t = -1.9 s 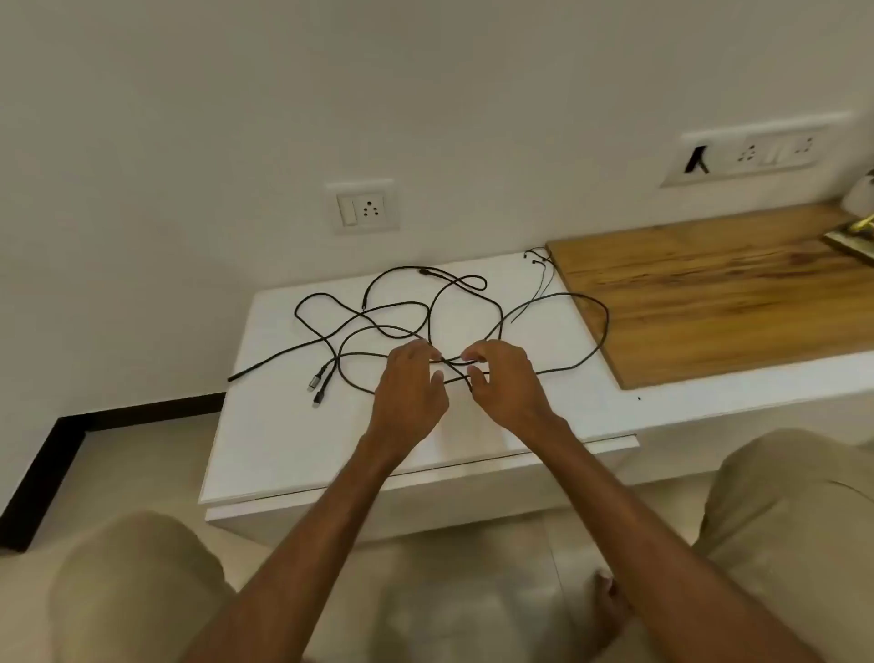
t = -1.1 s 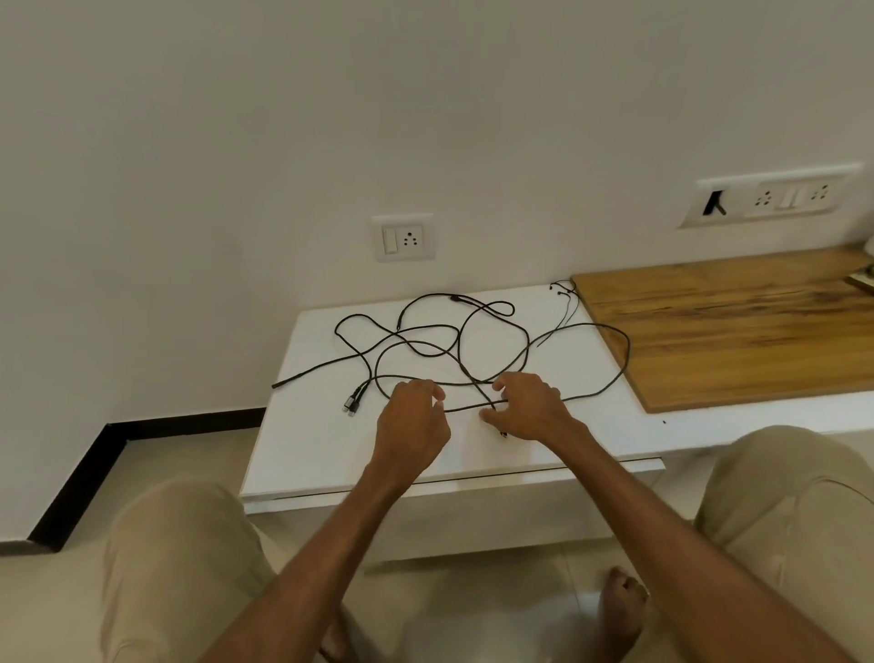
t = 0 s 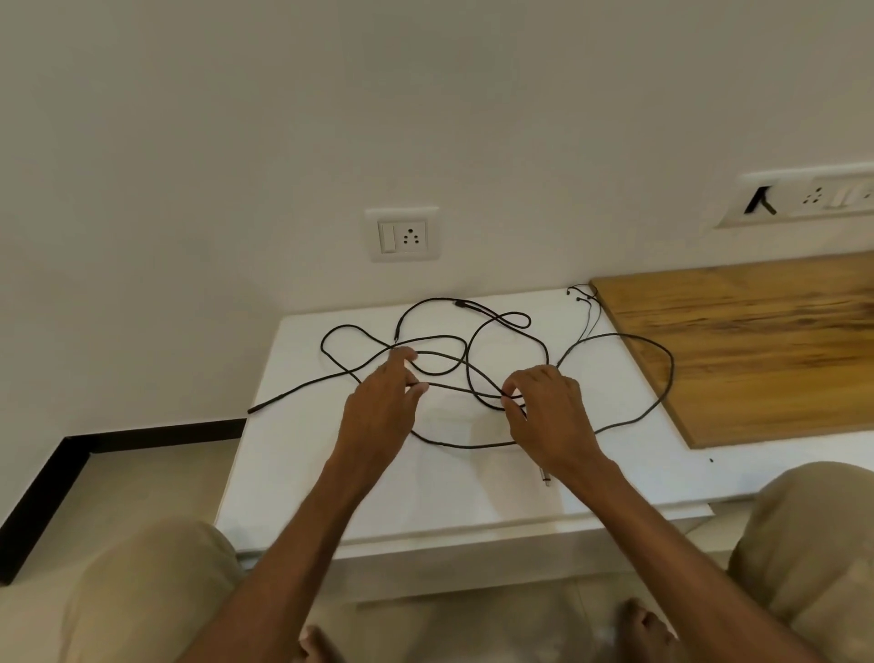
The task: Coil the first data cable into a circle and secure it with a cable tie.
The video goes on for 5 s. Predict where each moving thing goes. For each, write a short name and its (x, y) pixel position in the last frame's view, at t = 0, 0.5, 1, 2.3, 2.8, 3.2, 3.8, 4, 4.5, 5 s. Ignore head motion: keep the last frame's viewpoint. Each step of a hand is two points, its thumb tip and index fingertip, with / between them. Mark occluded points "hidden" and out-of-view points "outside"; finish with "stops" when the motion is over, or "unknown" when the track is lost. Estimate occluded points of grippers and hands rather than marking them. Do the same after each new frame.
black data cable with silver plugs: (485, 398) (504, 419) (524, 464) (533, 493) (543, 447) (508, 471) (491, 500) (486, 466) (502, 468) (503, 457)
left hand: (422, 380)/(411, 353) (461, 410)/(458, 411) (465, 405)/(501, 406) (501, 431)/(478, 448) (448, 373)/(463, 392) (445, 361)/(460, 357) (453, 384)/(466, 389) (449, 394)/(465, 399) (461, 419)/(448, 458) (459, 424)/(459, 443)
right hand: (511, 400)/(508, 397) (532, 417)/(520, 420) (515, 421)/(515, 438) (503, 447)/(501, 462) (515, 428)/(522, 447) (460, 490)/(456, 444) (470, 535)/(480, 512) (490, 460)/(492, 465) (477, 445)/(502, 468) (492, 434)/(482, 445)

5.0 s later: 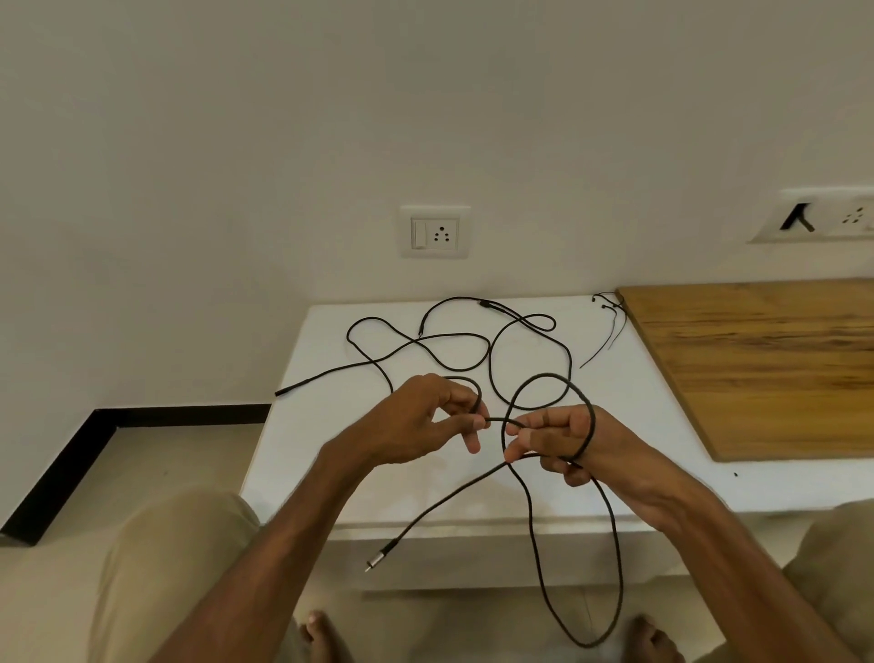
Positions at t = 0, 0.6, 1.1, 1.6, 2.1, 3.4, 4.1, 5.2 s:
black data cable with silver plugs: (526, 451) (512, 420) (517, 411) (491, 407) (454, 387) (461, 369) (509, 417) (507, 423)
left hand: (484, 415)/(484, 433) (496, 414)/(492, 437) (477, 387)/(472, 411) (471, 352)/(492, 357) (428, 327)/(452, 335) (441, 350)/(438, 363) (518, 380)/(522, 401) (510, 392)/(557, 429)
right hand: (517, 427)/(506, 437) (510, 427)/(497, 442) (576, 405)/(543, 386) (512, 457)/(478, 444) (463, 476)/(459, 521) (594, 392)/(569, 365) (523, 392)/(498, 409) (546, 390)/(545, 388)

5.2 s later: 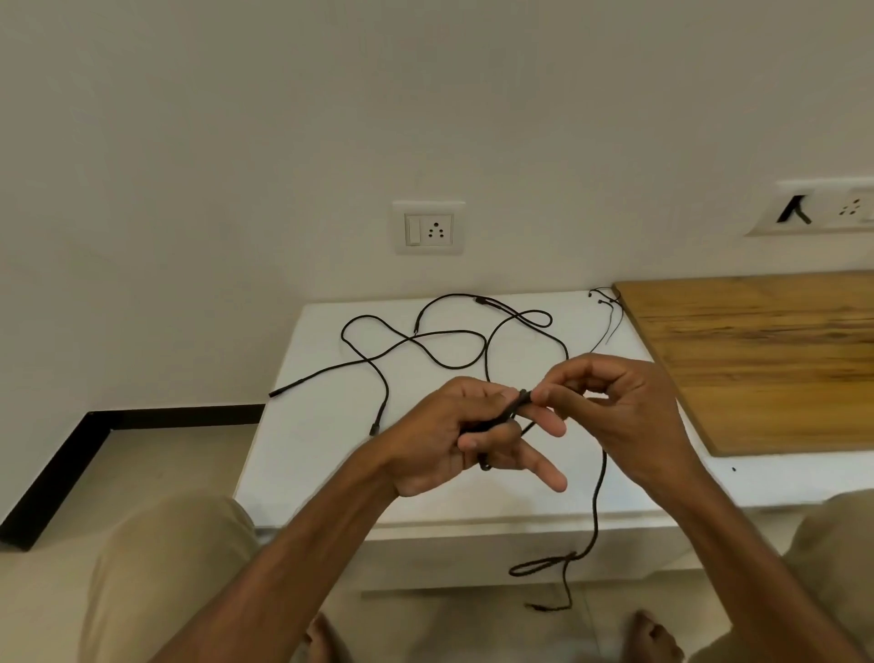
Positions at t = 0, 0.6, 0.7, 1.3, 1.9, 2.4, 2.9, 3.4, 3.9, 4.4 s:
black data cable with silver plugs: (503, 421) (465, 381) (457, 382) (502, 412) (495, 415) (476, 389) (479, 406) (484, 398) (503, 422) (460, 372)
left hand: (505, 390)/(554, 427) (463, 330)/(475, 361) (459, 331)/(472, 362) (503, 381)/(502, 434) (496, 367)/(477, 406) (465, 340)/(461, 380) (488, 360)/(496, 415) (505, 385)/(502, 428) (511, 380)/(496, 431) (445, 326)/(442, 366)
right hand: (542, 387)/(541, 385) (493, 437)/(469, 446) (486, 447)/(460, 453) (526, 418)/(511, 423) (542, 403)/(527, 423) (501, 453)/(494, 487) (498, 468)/(485, 481) (522, 435)/(509, 445) (563, 372)/(539, 391) (507, 443)/(487, 459)

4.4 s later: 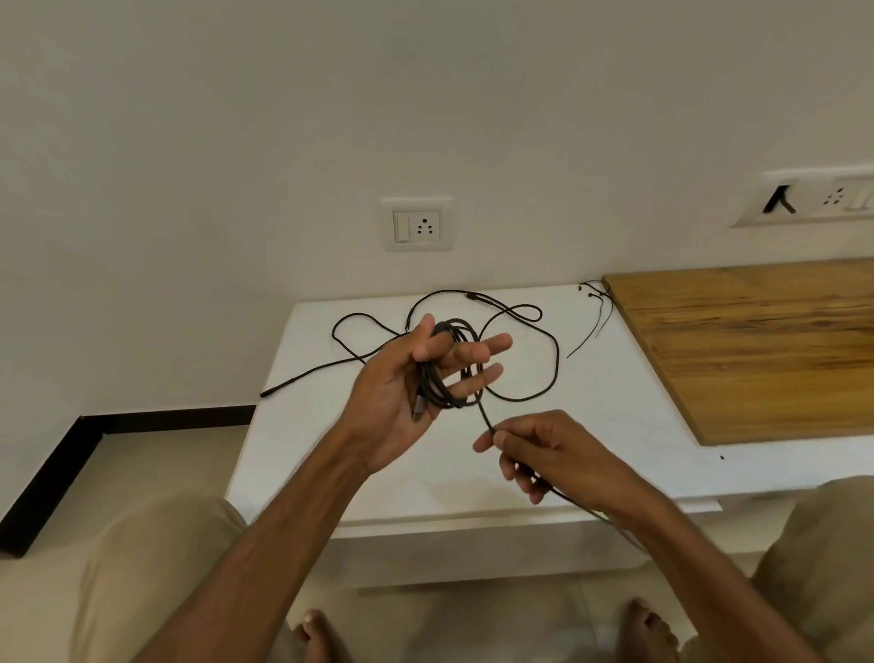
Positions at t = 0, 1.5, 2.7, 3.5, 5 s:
black data cable with silver plugs: (448, 366) (496, 418) (458, 405) (506, 430) (530, 433)
left hand: (432, 320)/(429, 361) (498, 372)/(509, 422) (466, 356)/(501, 395) (511, 378)/(492, 426) (526, 408)/(546, 425)
right hand: (497, 436)/(477, 452) (540, 379)/(524, 392) (505, 434)/(479, 445) (540, 366)/(505, 386) (553, 371)/(543, 419)

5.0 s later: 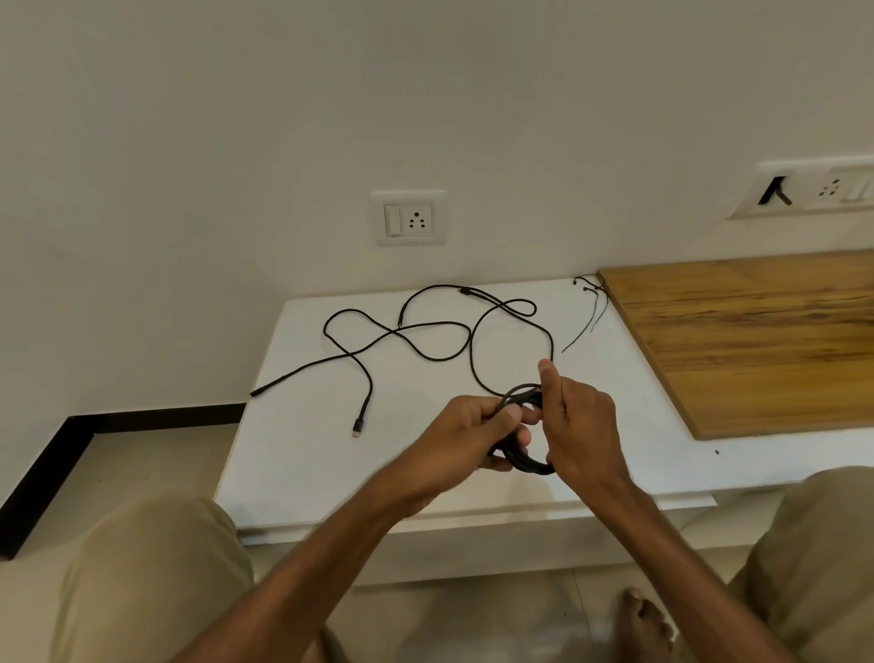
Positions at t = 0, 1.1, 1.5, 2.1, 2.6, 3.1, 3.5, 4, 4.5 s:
black data cable with silver plugs: (522, 431) (514, 434) (503, 421) (509, 428) (509, 421) (513, 434) (514, 420) (511, 427) (506, 431)
left hand: (517, 406)/(538, 423) (483, 419)/(495, 389) (474, 394)/(480, 385) (484, 393)/(495, 397) (477, 405)/(496, 381) (489, 396)/(505, 405) (484, 384)/(497, 423) (489, 392)/(503, 423) (490, 400)/(494, 423)
right hand: (545, 367)/(535, 416) (521, 382)/(492, 417) (519, 385)/(485, 412) (517, 417)/(504, 411) (518, 381)/(492, 408) (509, 391)/(495, 418) (527, 383)/(508, 404) (518, 388)/(502, 405) (512, 391)/(495, 407)

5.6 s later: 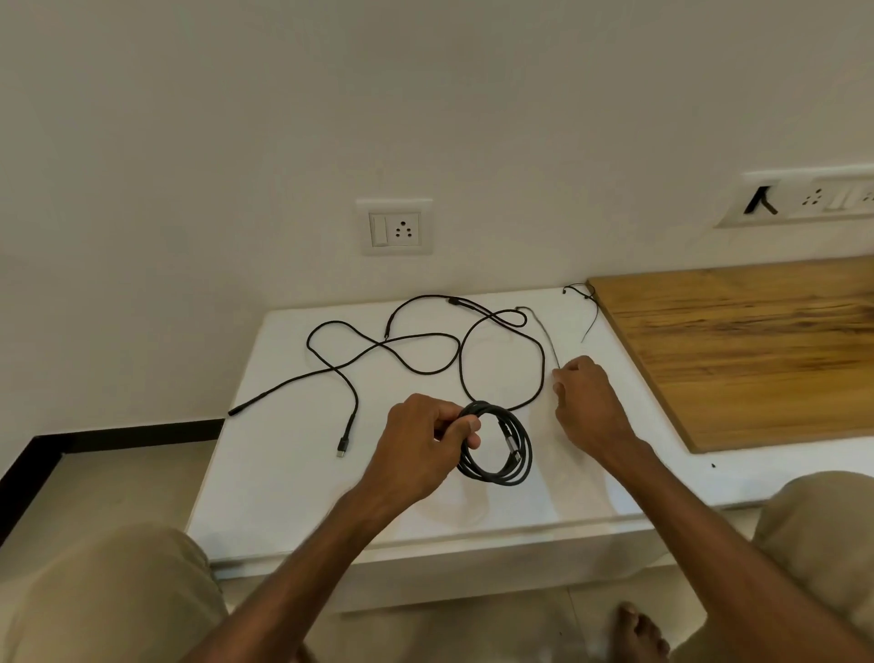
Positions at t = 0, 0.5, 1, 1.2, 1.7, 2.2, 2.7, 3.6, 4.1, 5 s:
black data cable with silver plugs: (493, 443) (491, 445) (490, 449) (486, 444) (481, 441) (475, 438) (493, 443) (524, 453) (512, 461) (488, 468)
thin black cable tie: (549, 339) (570, 415) (559, 449) (549, 446) (502, 481) (517, 475) (517, 469) (512, 425) (506, 436) (501, 432)
left hand: (476, 411)/(483, 440) (473, 414)/(479, 439) (471, 417)/(478, 444) (466, 415)/(472, 443) (460, 411)/(468, 428) (455, 406)/(460, 425) (472, 413)/(478, 434) (509, 430)/(515, 440) (495, 431)/(510, 412) (469, 426)/(478, 419)
right hand: (579, 397)/(569, 407) (578, 462)/(561, 460) (572, 447)/(564, 448) (559, 448)/(559, 449) (494, 478)/(498, 479) (505, 460)/(499, 470) (506, 454)/(496, 467) (529, 432)/(507, 432) (506, 446)/(492, 449) (520, 427)/(514, 420)

